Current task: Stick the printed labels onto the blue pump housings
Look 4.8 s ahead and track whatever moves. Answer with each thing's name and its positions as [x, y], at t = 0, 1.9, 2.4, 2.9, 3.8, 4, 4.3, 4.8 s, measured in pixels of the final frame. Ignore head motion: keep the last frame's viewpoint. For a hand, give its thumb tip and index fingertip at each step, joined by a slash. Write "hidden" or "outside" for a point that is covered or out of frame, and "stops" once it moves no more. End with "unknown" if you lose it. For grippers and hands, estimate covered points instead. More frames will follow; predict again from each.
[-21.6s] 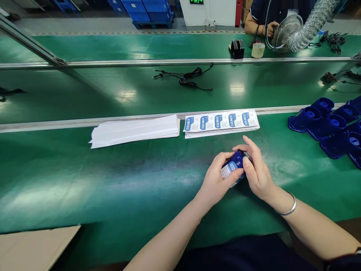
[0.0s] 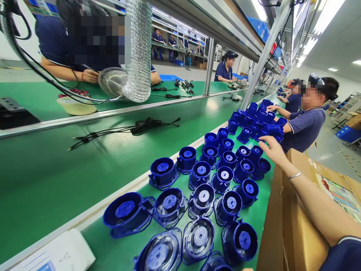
strip of blue printed labels: [39, 263] [39, 263] [39, 263] [39, 263] [39, 263] [39, 263] [39, 263] outside
right hand: [261, 143]/[259, 139] [241, 131]/[241, 130] [252, 138]/[249, 137] [267, 145]/[260, 147] unknown

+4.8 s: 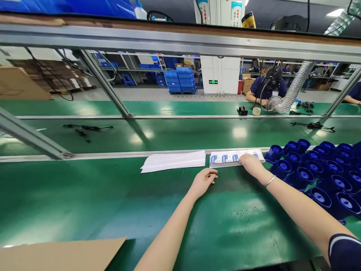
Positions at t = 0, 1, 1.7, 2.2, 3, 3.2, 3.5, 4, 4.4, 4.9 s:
strip of blue printed labels: [236, 157] [228, 190] [243, 193] [249, 216] [249, 214] [248, 214] [251, 215] [248, 214] [244, 212] [240, 213]
left hand: [216, 176]/[218, 174] [202, 166]/[217, 175] [220, 209]/[225, 203] [224, 242]/[230, 239] [226, 227]/[225, 236] [223, 227]/[222, 234] [223, 222]/[222, 231] [222, 221]/[221, 231] [219, 217]/[217, 228] [219, 218]/[217, 229]
right hand: [237, 164]/[239, 163] [243, 195]/[243, 198] [255, 194]/[253, 195] [258, 232]/[251, 231] [245, 224]/[247, 228] [242, 226]/[244, 230] [242, 220]/[246, 225] [250, 221]/[254, 226] [254, 219]/[256, 223] [260, 220]/[262, 222]

